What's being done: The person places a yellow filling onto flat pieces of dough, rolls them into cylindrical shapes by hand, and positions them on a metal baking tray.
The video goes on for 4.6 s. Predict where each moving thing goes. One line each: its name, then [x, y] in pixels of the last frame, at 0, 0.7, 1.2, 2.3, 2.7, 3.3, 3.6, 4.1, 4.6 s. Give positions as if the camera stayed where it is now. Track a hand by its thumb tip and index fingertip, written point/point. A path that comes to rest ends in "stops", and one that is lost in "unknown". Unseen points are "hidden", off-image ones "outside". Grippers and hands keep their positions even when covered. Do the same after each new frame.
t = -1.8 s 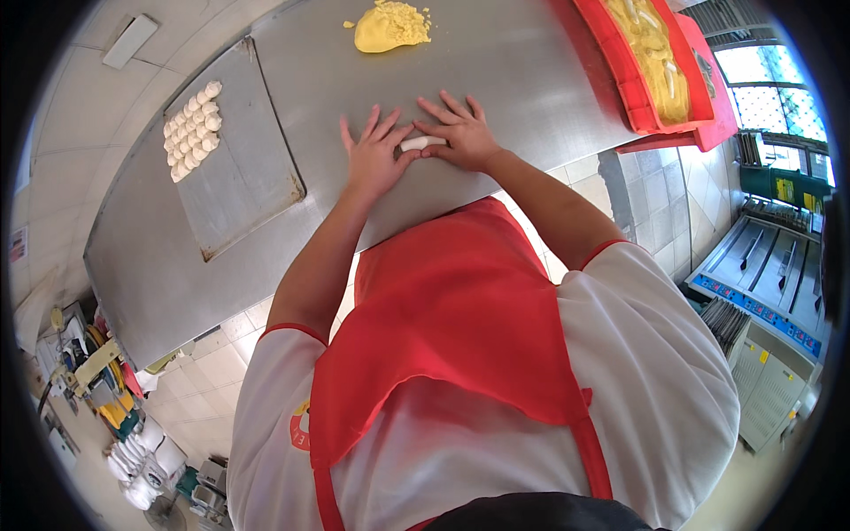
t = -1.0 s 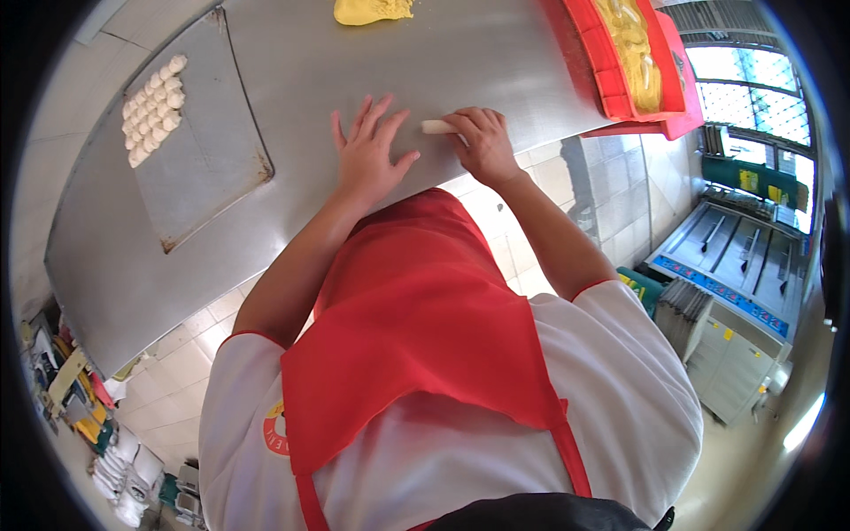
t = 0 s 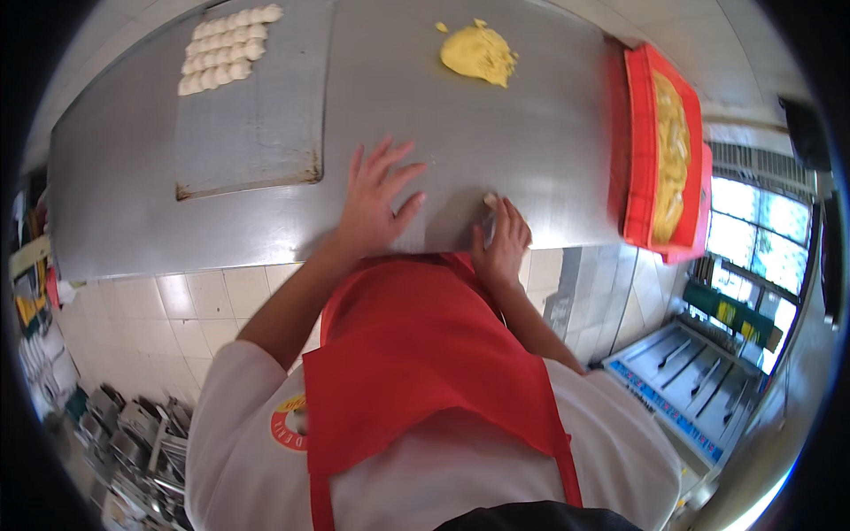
white dough piece: [493, 202] [719, 138] [719, 138] hidden hidden hidden hidden hidden hidden
white dough piece: hidden hidden [471, 129] [475, 163] [478, 167] [478, 167] [478, 167] [478, 167] [470, 161]
small piece of yellow filling: hidden hidden hidden hidden hidden [509, 67] [496, 72] [491, 129] [466, 146]
left hand: [416, 194]/[417, 166] [266, 17]/outside [446, 96]/[456, 109] [456, 208]/[468, 176] [440, 174]/[446, 145] [422, 155]/[423, 130] [424, 152]/[425, 127] [432, 146]/[434, 126] [465, 157]/[467, 140]
right hand: [473, 224]/[501, 195] [657, 143]/[650, 135] [464, 143]/[471, 122] [483, 205]/[479, 174] [498, 132]/[503, 113] [501, 73]/[503, 66] [494, 77]/[499, 65] [485, 140]/[487, 125] [468, 159]/[469, 142]

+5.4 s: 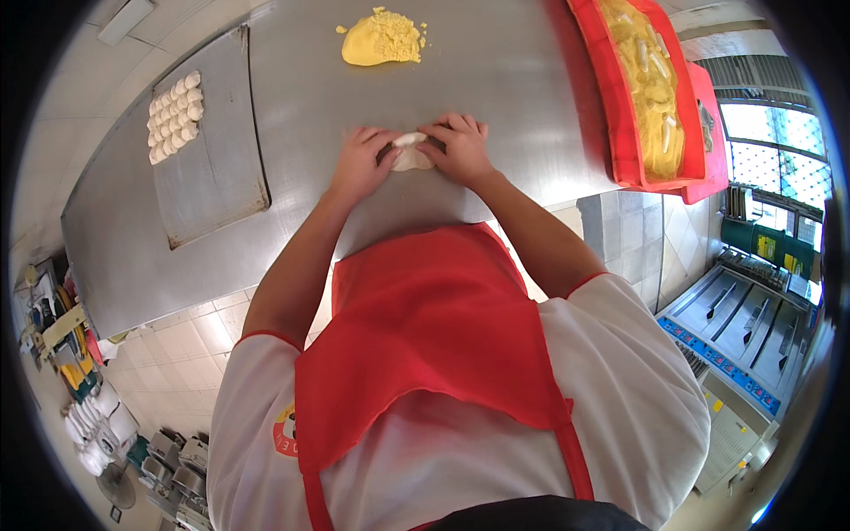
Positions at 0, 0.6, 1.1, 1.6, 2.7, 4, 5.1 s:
white dough piece: [410, 151] [411, 140] [409, 143] [411, 156] [412, 149] [408, 173] [390, 169]
left hand: [399, 143]/[398, 132] [401, 131]/[388, 110] [401, 140]/[399, 127] [402, 159]/[403, 137] [405, 161]/[404, 135] [400, 183]/[397, 162] [346, 200]/[339, 169]
right hand: [420, 144]/[423, 133] [417, 134]/[423, 131] [415, 143]/[413, 123] [417, 157]/[417, 135] [411, 165]/[409, 132] [417, 186]/[415, 167] [397, 177]/[399, 153]

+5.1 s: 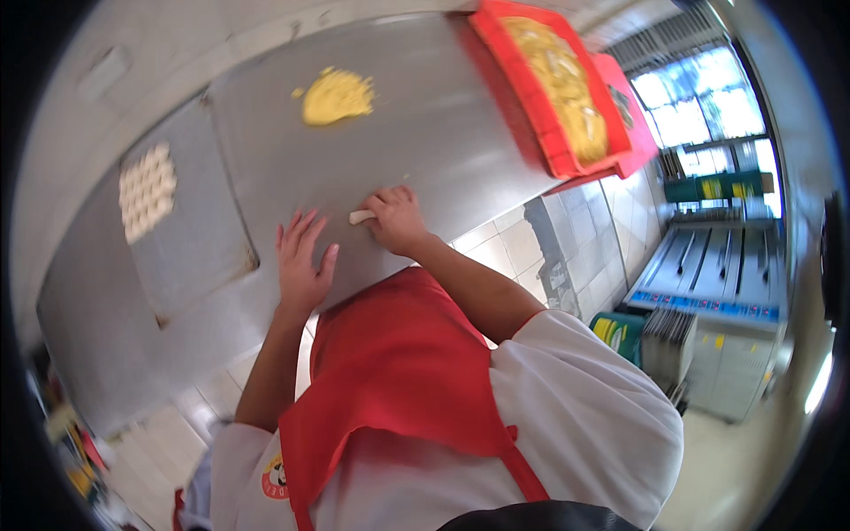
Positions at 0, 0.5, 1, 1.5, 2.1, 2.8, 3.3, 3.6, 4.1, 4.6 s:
white dough piece: [167, 185] [167, 185] [167, 185] [167, 185] [163, 179] [286, 198] [359, 165] [343, 204] [345, 202] [342, 210]
left hand: [333, 249]/[322, 221] [393, 249]/[399, 215] [288, 99]/[267, 97] [318, 93]/[302, 83] [184, 183]/[178, 177] [268, 167]/[284, 187] [265, 214]/[310, 203] [341, 229]/[335, 214] [346, 246]/[345, 219] [332, 260]/[330, 230]
right hand: [369, 222]/[367, 200] [478, 148]/[484, 133] [363, 115]/[357, 103] [340, 82]/[326, 77] [420, 103]/[425, 94] [298, 190]/[288, 174] [362, 149]/[359, 147] [372, 224]/[355, 208] [384, 230]/[361, 209] [354, 119]/[358, 99]

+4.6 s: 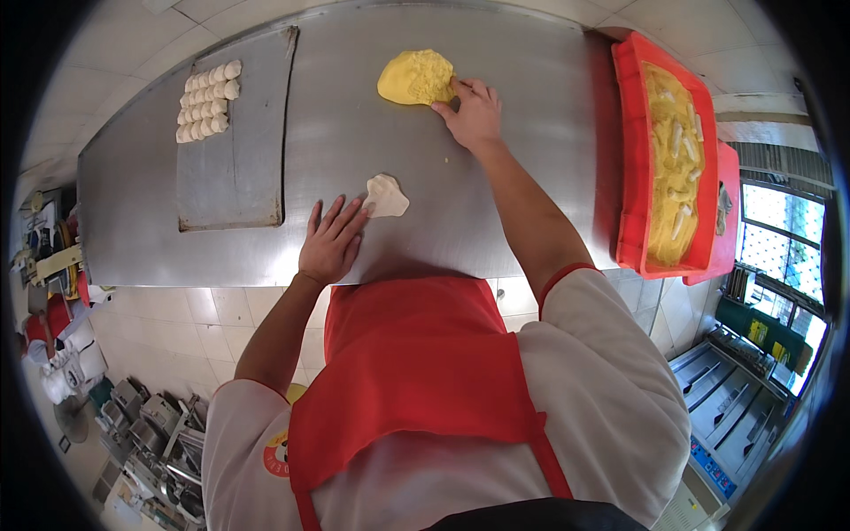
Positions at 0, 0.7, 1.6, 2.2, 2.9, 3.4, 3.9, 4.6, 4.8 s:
small piece of yellow filling: hidden [450, 123] [384, 181] [388, 184] [392, 185] hidden hidden hidden hidden
left hand: [357, 237]/[366, 209] [356, 233]/[362, 204] [381, 188]/[378, 181] [379, 186]/[381, 173] [375, 188]/[368, 171] [377, 178]/[367, 155] [385, 193]/[385, 172] stops
right hand: [440, 103]/[454, 84] [437, 127]/[445, 122] [394, 191]/[395, 183] [396, 187]/[392, 169] [405, 185]/[410, 181] [391, 170]/[400, 155] [393, 192]/[391, 170] [393, 205]/[393, 174] [390, 203]/[391, 169]

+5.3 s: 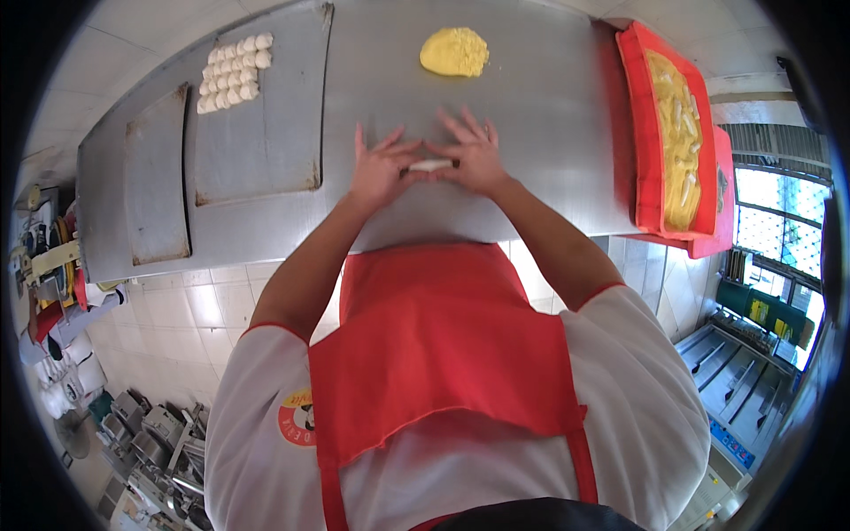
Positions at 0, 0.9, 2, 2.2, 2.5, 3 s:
white dough piece: [430, 165] [432, 180] [423, 183] [422, 177] [668, 152] hidden
white dough piece: hidden hidden hidden hidden [227, 69] [435, 127]
left hand: [420, 175]/[422, 151] [422, 185]/[422, 156] [295, 134]/[285, 110] [261, 92]/[254, 82] [242, 67]/[229, 61] [413, 102]/[428, 109]
right hand: [429, 179]/[425, 146] [433, 189]/[432, 161] [414, 208]/[422, 171] [439, 189]/[434, 170] [648, 166]/[639, 155] [449, 130]/[450, 112]

